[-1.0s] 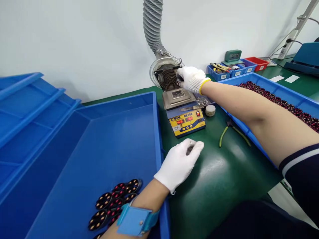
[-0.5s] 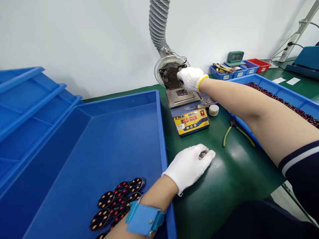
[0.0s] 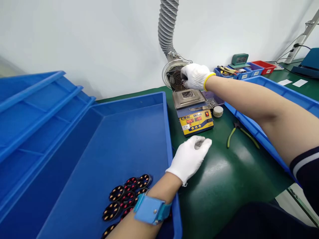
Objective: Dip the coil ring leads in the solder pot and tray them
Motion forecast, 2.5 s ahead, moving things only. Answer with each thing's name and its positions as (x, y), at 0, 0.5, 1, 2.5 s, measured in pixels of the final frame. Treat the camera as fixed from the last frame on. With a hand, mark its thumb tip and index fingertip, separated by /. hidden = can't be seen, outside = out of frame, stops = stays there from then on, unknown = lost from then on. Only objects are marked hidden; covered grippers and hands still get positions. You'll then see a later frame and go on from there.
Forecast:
black coil ring with copper windings: (184, 80) (182, 123) (190, 93) (201, 81)
left hand: (210, 141)/(207, 142) (190, 127)/(187, 128) (194, 127)/(191, 128) (197, 128)/(194, 130)
right hand: (187, 84)/(185, 80) (180, 123)/(177, 120) (192, 95)/(191, 94) (204, 79)/(203, 84)

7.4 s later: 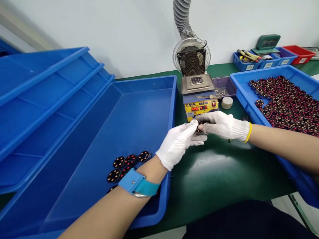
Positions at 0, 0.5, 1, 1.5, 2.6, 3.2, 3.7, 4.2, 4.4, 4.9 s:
black coil ring with copper windings: (199, 128) (200, 126) (204, 111) (206, 74) (208, 73) (211, 75) (212, 99) (201, 132) (189, 125) (189, 126)
left hand: (199, 121)/(202, 126) (193, 123)/(196, 125) (200, 133)/(199, 136) (209, 139)/(205, 145) (210, 143)/(209, 143) (211, 143)/(208, 141) (204, 134)/(199, 122) (210, 138)/(204, 121) (200, 129)/(189, 119) (199, 128)/(187, 122)
right hand: (199, 127)/(192, 121) (200, 127)/(197, 123) (204, 110)/(204, 105) (206, 74)/(210, 76) (208, 74)/(211, 75) (212, 76)/(213, 75) (211, 101)/(209, 96) (201, 123)/(195, 109) (207, 126)/(198, 115) (206, 126)/(203, 125)

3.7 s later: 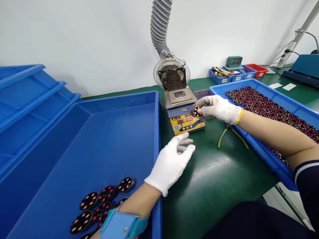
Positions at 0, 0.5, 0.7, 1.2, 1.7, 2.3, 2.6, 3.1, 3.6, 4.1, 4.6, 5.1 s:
black coil ring with copper windings: (197, 112) (191, 144) (178, 139) (178, 140) (177, 140) (184, 141) (189, 147) (188, 146) (189, 141) (180, 139) (182, 142) (187, 144)
left hand: (193, 145)/(187, 134) (200, 149)/(192, 132) (190, 141)/(177, 133) (189, 141)/(175, 136) (189, 140)/(175, 136) (193, 141)/(183, 134) (194, 147)/(191, 140) (197, 148)/(187, 141) (197, 146)/(186, 135) (188, 141)/(178, 140) (190, 142)/(180, 139) (187, 137)/(184, 141)
right hand: (196, 113)/(194, 109) (190, 135)/(182, 122) (196, 137)/(186, 128) (195, 138)/(191, 137) (195, 142)/(190, 135) (194, 142)/(193, 138) (197, 146)/(196, 141) (196, 143)/(194, 141) (195, 140)/(196, 143) (200, 127)/(199, 131) (197, 140)/(188, 137) (196, 139)/(191, 135)

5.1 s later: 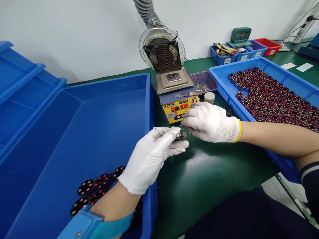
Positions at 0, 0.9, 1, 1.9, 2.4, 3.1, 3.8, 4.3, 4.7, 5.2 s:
black coil ring with copper windings: (178, 135) (183, 140) (185, 142) (174, 63) (175, 58) hidden hidden hidden hidden hidden
left hand: (178, 128)/(175, 132) (193, 145)/(180, 132) (193, 148)/(183, 131) (195, 157)/(192, 135) (195, 157)/(191, 137) (192, 152)/(186, 137) (193, 153)/(187, 140) (195, 155)/(189, 140) (195, 154)/(188, 140) (166, 134)/(157, 121)
right hand: (189, 130)/(184, 125) (189, 132)/(175, 127) (191, 144)/(173, 137) (174, 66)/(175, 66) (172, 58)/(178, 61) (242, 83)/(243, 83) (236, 88)/(236, 84) (239, 92)/(238, 89) (234, 97)/(235, 95) (237, 90)/(237, 87)

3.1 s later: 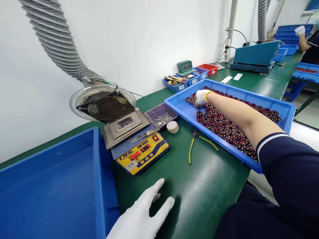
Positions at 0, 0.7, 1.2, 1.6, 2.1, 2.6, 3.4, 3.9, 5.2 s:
black coil ring with copper windings: outside outside outside outside outside outside (128, 181) (125, 191) (134, 180)
left hand: (169, 197)/(160, 181) (170, 198)/(163, 183) (172, 200)/(164, 183) (172, 198)/(164, 183) (120, 203)/(110, 188) outside (135, 187)/(100, 170) (134, 194)/(121, 176) (105, 205)/(113, 202)
right hand: (198, 104)/(199, 103) (195, 109)/(194, 106) (200, 111)/(199, 109) (197, 117)/(197, 115) (194, 113)/(195, 109) unknown

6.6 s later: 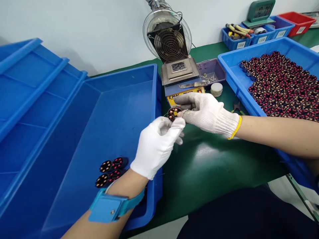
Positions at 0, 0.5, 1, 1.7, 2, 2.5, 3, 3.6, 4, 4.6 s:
black coil ring with copper windings: (174, 114) (174, 113) (176, 116) (178, 54) (173, 47) (171, 54) (154, 63) (167, 111) (172, 53) (175, 51)
left hand: (183, 120)/(176, 131) (172, 117)/(174, 129) (165, 120)/(166, 132) (188, 138)/(190, 141) (199, 146)/(201, 147) (201, 152)/(202, 148) (170, 117)/(166, 108) (165, 116)/(162, 108) (172, 117)/(174, 112) (175, 118)/(177, 114)
right hand: (178, 114)/(172, 102) (177, 116)/(172, 101) (178, 119)/(170, 103) (183, 60)/(174, 41) (178, 49)/(168, 37) (179, 54)/(170, 50) (157, 63)/(153, 52) (161, 107)/(160, 107) (171, 54)/(173, 54) (175, 57)/(177, 50)

